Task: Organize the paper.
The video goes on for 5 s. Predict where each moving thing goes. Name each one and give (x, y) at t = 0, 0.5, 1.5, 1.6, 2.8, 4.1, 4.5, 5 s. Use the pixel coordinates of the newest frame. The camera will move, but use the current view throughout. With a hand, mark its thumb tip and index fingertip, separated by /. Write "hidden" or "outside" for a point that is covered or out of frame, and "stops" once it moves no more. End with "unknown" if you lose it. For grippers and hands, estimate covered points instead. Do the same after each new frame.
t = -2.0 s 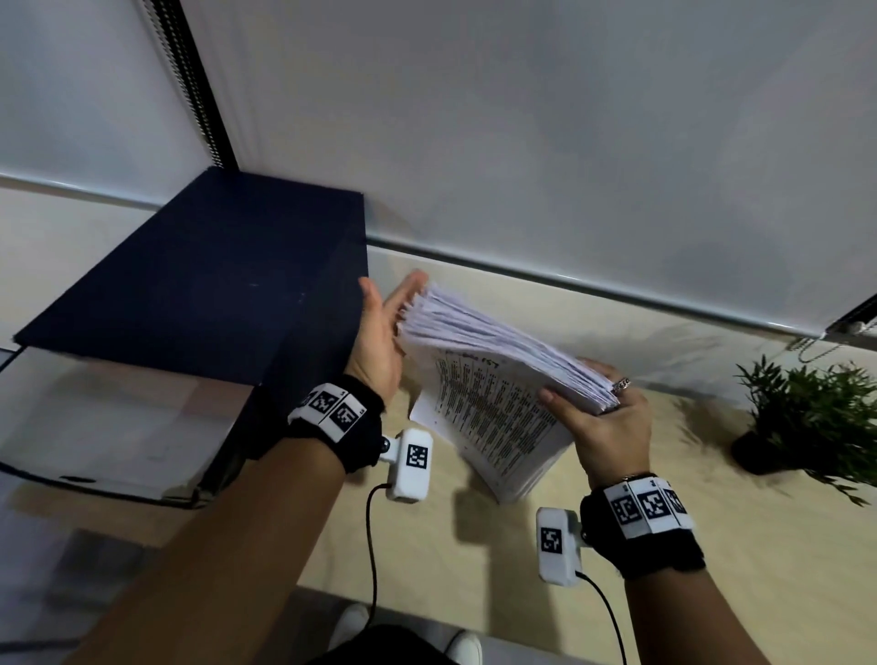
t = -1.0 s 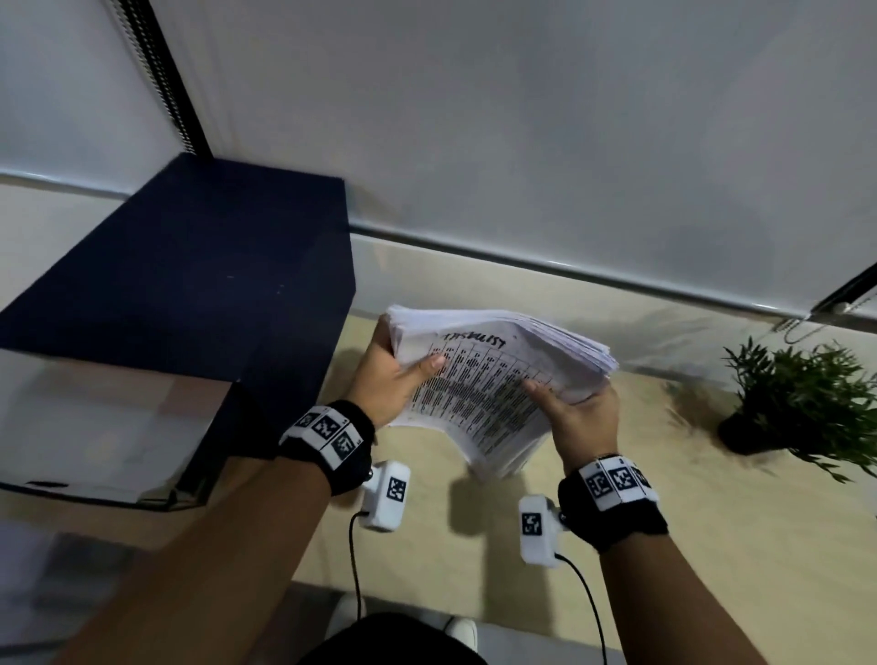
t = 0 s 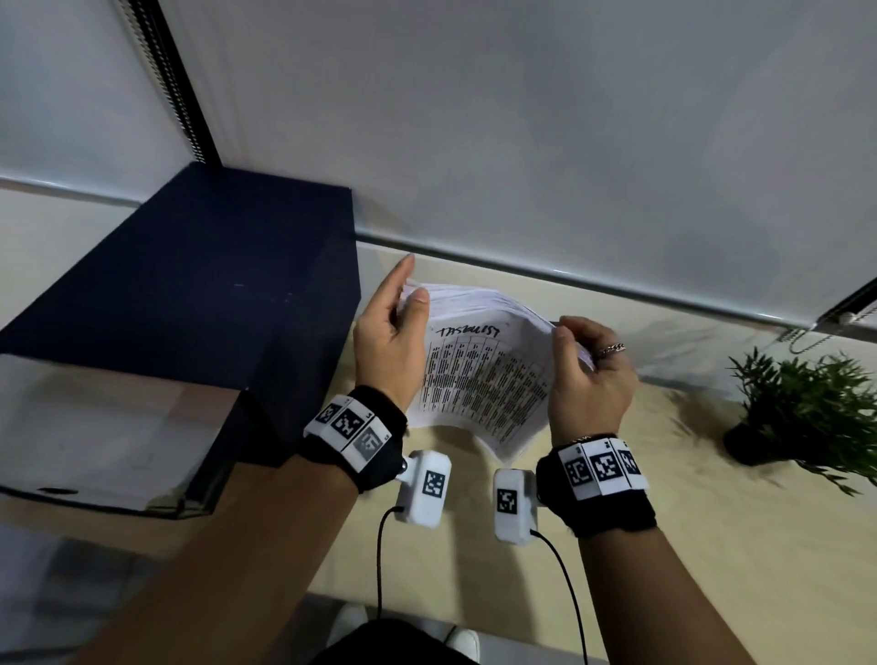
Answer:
stack of printed white papers: (482, 367) (483, 369) (490, 382) (490, 377) (503, 385) (472, 366) (487, 396) (467, 409)
left hand: (414, 291)/(406, 260) (428, 290)/(414, 257) (418, 306)/(418, 294) (415, 308)/(413, 286) (460, 380)/(447, 347) (460, 335)/(454, 320) (406, 363)/(398, 348) (394, 406)/(369, 375)
right hand: (563, 331)/(565, 323) (572, 330)/(583, 316) (573, 345)/(585, 342) (576, 339)/(582, 337) (511, 406)/(543, 384) (501, 356)/(514, 351) (578, 396)/(617, 373) (545, 438)/(571, 415)

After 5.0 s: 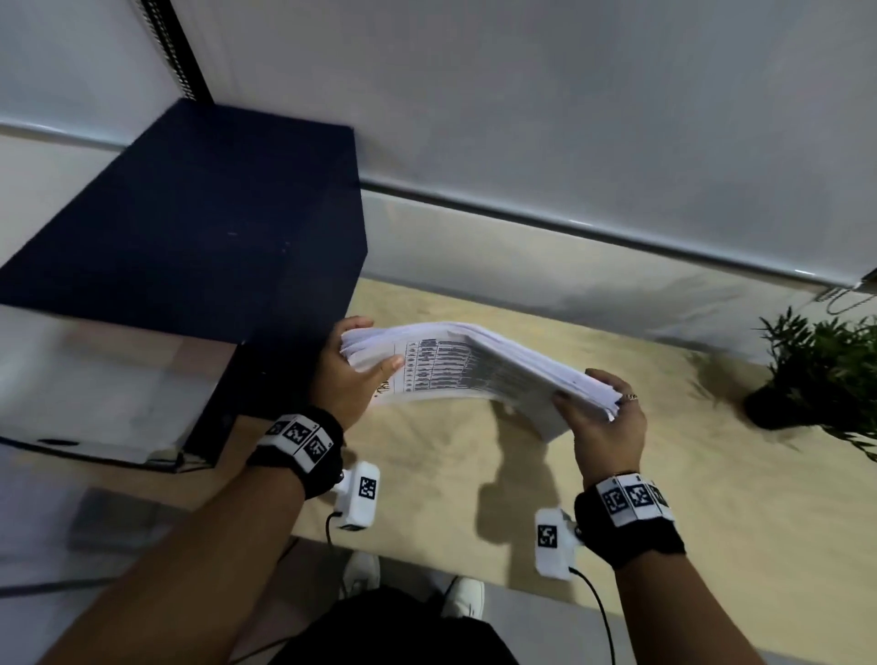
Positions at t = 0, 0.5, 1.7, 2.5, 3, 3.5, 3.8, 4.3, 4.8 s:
stack of printed white papers: (476, 367) (474, 365) (476, 369) (484, 331) (473, 394) (462, 429) (501, 283) (490, 341) (468, 347)
left hand: (400, 363)/(374, 332) (371, 313)/(380, 312) (402, 324)/(399, 316) (393, 332)/(387, 330) (387, 378)/(372, 363) (378, 410)/(367, 408) (389, 320)/(381, 311) (402, 376)/(399, 352) (404, 380)/(394, 377)
right hand: (557, 398)/(585, 375) (569, 377)/(574, 372) (571, 385)/(579, 372) (566, 373)/(582, 366) (562, 410)/(583, 391) (556, 438)/(557, 431) (586, 346)/(587, 350) (538, 396)/(547, 398) (527, 415)/(533, 413)

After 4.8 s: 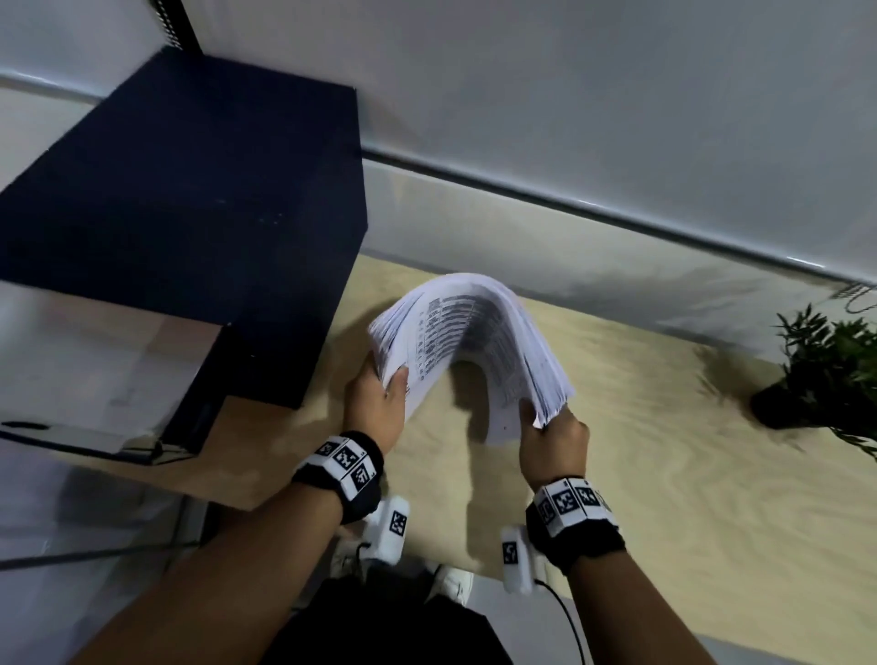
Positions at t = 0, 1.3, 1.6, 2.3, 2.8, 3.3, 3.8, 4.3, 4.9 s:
stack of printed white papers: (471, 335) (462, 421) (463, 401) (474, 384) (451, 416) (477, 306) (476, 326) (497, 342) (423, 424)
left hand: (403, 367)/(392, 363) (364, 397)/(354, 381) (377, 348)/(386, 331) (422, 356)/(416, 340) (395, 392)/(384, 390) (392, 320)/(387, 307) (422, 315)/(397, 284) (406, 379)/(398, 368) (350, 412)/(338, 412)
right hand: (530, 408)/(536, 406) (561, 444)/(559, 439) (523, 385)/(569, 342) (537, 366)/(538, 375) (513, 425)/(506, 415) (536, 363)/(538, 346) (506, 340)/(529, 322) (550, 318)/(558, 323) (531, 424)/(552, 423)

